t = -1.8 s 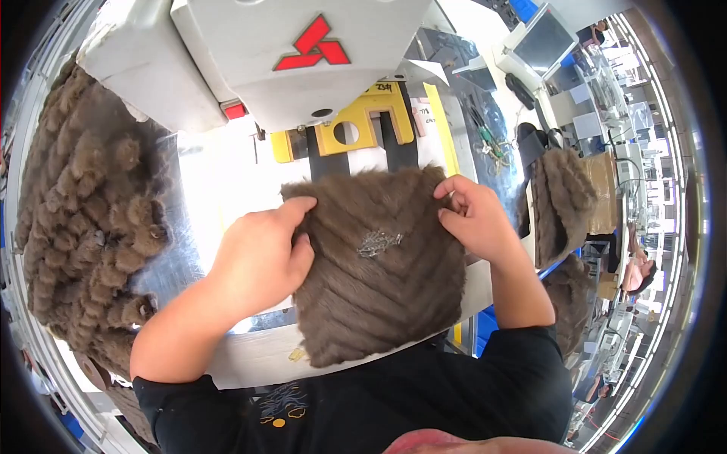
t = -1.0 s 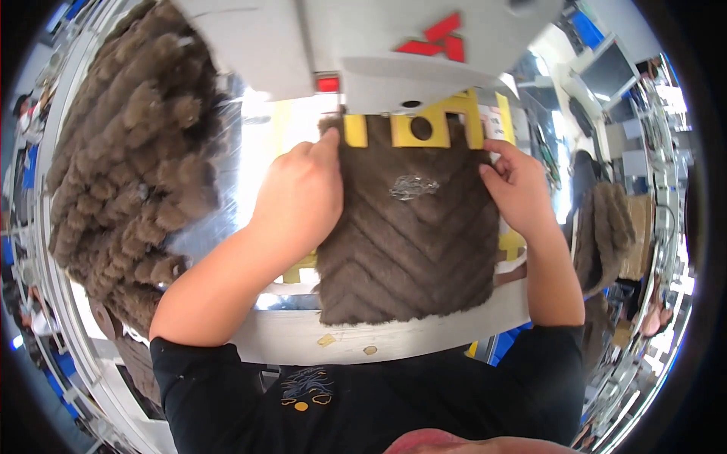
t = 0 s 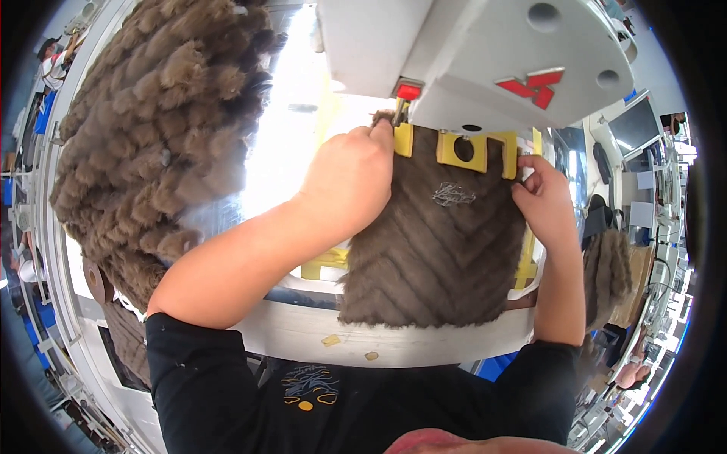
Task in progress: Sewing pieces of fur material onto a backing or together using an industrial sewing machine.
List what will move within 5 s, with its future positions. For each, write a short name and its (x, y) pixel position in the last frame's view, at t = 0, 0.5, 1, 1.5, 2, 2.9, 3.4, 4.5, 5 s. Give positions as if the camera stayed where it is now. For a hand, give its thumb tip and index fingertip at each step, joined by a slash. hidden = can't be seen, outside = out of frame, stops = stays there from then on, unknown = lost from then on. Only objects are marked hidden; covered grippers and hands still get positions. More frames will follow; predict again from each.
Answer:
brown chevron fur panel with silver emblem: (441, 227) (441, 226) (443, 228) (454, 229) (451, 233) (441, 232) (455, 243) stops
twisted brown fur strip: hidden hidden hidden hidden hidden hidden (131, 190) (466, 263) (500, 314)
left hand: (374, 155)/(377, 131) (373, 163)/(376, 145) (372, 163)/(374, 156) (349, 147)/(356, 129) (355, 144)/(364, 134) (378, 138)/(381, 128) (140, 204)/(140, 176) (426, 278)/(465, 242) (482, 349)/(513, 322)
right hand: (520, 188)/(520, 159) (517, 192)/(514, 157) (518, 193)/(518, 168) (505, 189)/(509, 158) (504, 188)/(503, 167) (519, 177)/(516, 151) (512, 167)/(512, 140) (524, 297)/(533, 264) (480, 313)/(504, 288)

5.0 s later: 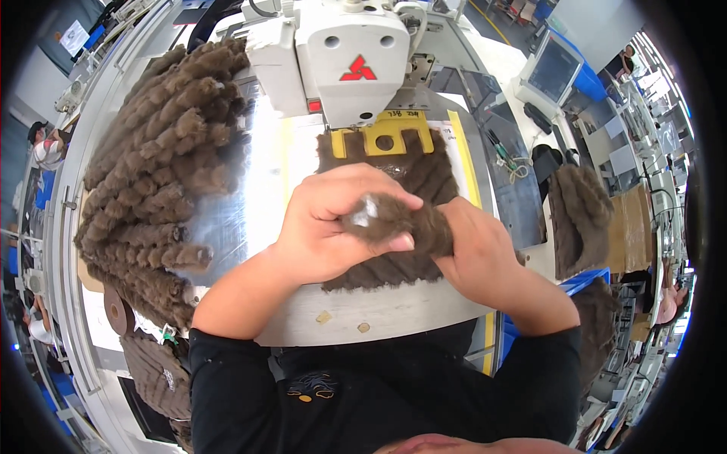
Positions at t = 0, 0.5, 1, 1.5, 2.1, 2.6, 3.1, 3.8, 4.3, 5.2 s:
twisted brown fur strip: (429, 229) (412, 236) (401, 239) (398, 221) (376, 249) (371, 246) (375, 247) (371, 238) (372, 237) (377, 222)
left hand: (409, 244)/(413, 207) (414, 261)/(407, 225) (385, 237)/(395, 222) (385, 175)/(380, 142) (344, 196)/(367, 173) (347, 175)/(356, 161) (350, 169)/(356, 155) (349, 161)/(350, 154) (348, 166)/(351, 155) (352, 170)/(354, 160)
right hand: (433, 252)/(436, 218) (400, 268)/(399, 233) (401, 245)/(403, 217) (395, 112)/(403, 116) (358, 142)/(374, 144) (357, 146)/(374, 135) (357, 140)/(365, 129) (360, 139)/(360, 127) (368, 129)/(372, 127) (391, 166)/(376, 157)

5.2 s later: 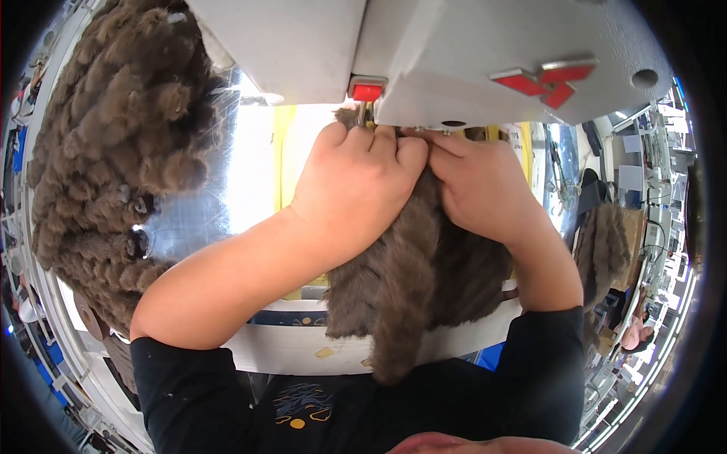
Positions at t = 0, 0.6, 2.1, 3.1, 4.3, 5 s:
twisted brown fur strip: (409, 255) (406, 253) (425, 262) (424, 260) (391, 253) (357, 257)
left hand: (385, 169)/(392, 156) (374, 169)/(384, 150) (409, 207)/(427, 174) (403, 183)/(420, 148) (337, 182)/(364, 104) (308, 162)/(339, 103)
right hand: (440, 172)/(422, 153) (431, 166)/(419, 154) (451, 152)/(427, 137) (454, 121)/(443, 113) (438, 164)/(413, 142) (416, 164)/(397, 153)

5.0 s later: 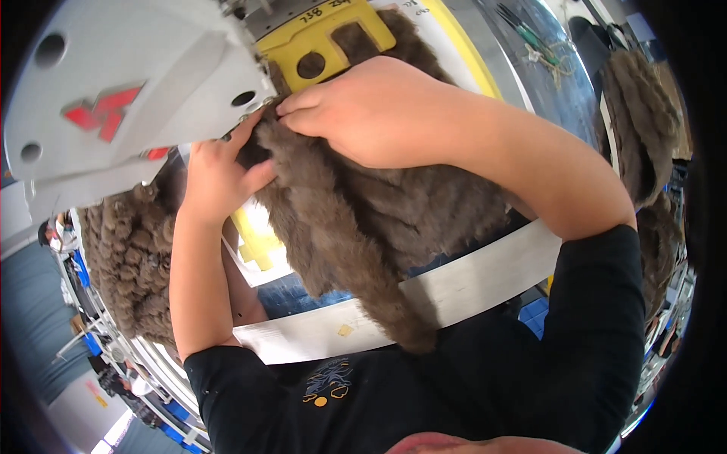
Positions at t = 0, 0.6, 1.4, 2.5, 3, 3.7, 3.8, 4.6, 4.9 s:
twisted brown fur strip: (335, 233) (322, 229) (335, 237) (350, 239) (216, 311) (256, 320) (276, 320) (306, 279) (308, 288)
left hand: (264, 170)/(258, 110) (264, 171)/(259, 108) (277, 184)/(282, 118) (352, 294)/(378, 266) (241, 332)/(203, 310) (292, 379)/(262, 345) (338, 401)/(285, 355) (356, 317)/(318, 310) (350, 327)/(315, 324)
right hand: (331, 124)/(314, 123) (332, 134)/(315, 129) (349, 151)/(346, 147) (359, 132)/(341, 131) (350, 143)/(327, 139) (233, 279)/(249, 294) (240, 274)/(248, 288) (313, 305)/(347, 300) (343, 350)/(385, 336)

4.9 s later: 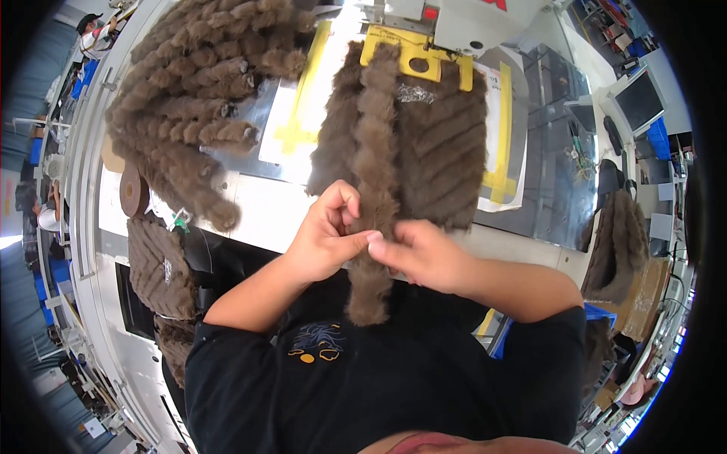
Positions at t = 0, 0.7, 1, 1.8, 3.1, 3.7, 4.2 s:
twisted brown fur strip: (375, 176) (387, 176) (382, 153) (394, 141) (418, 165) (430, 162) (423, 150)
left hand: (380, 233)/(351, 211) (382, 251)/(386, 219) (399, 255)/(400, 233) (414, 225)/(411, 210) (432, 128)/(452, 121) (415, 134)/(436, 115) (389, 181)/(379, 163)
right hand: (367, 246)/(392, 266) (390, 286)/(403, 294) (416, 279)/(431, 275) (442, 231)/(463, 208) (453, 87)/(457, 83) (453, 79)/(460, 63) (455, 79)/(460, 66)

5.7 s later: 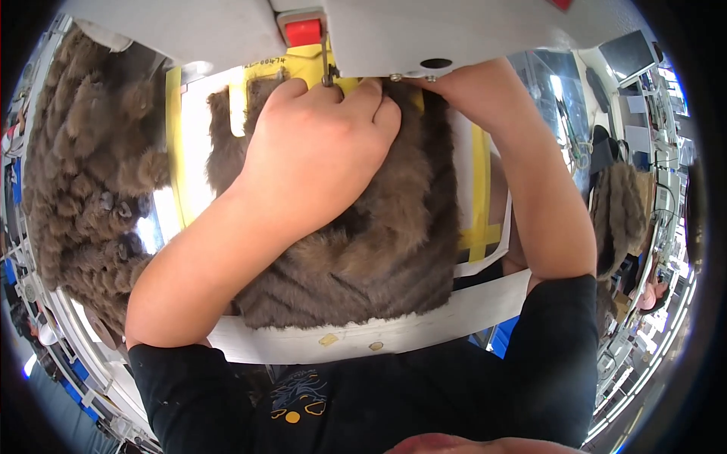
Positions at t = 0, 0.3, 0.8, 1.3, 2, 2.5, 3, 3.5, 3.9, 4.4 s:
twisted brown fur strip: (358, 252) (356, 252) (356, 250) (359, 246) (357, 255) (355, 259) (354, 258) (357, 259) (406, 233) (295, 139)
left hand: (348, 130)/(365, 112) (351, 133)/(364, 118) (358, 119)/(366, 112) (358, 122)/(363, 112) (365, 147)/(378, 122) (349, 133)/(369, 110) (348, 131)/(370, 111) (360, 130)/(374, 116) (359, 187)/(399, 137) (366, 196)/(398, 135)
right hand: (399, 73)/(400, 47) (406, 78)/(410, 54) (399, 77)/(404, 48) (449, 110)/(421, 81) (434, 125)/(401, 99) (431, 124)/(398, 98) (432, 120)/(416, 110) (448, 109)/(404, 93) (450, 106)/(409, 91) (450, 97)/(411, 86)

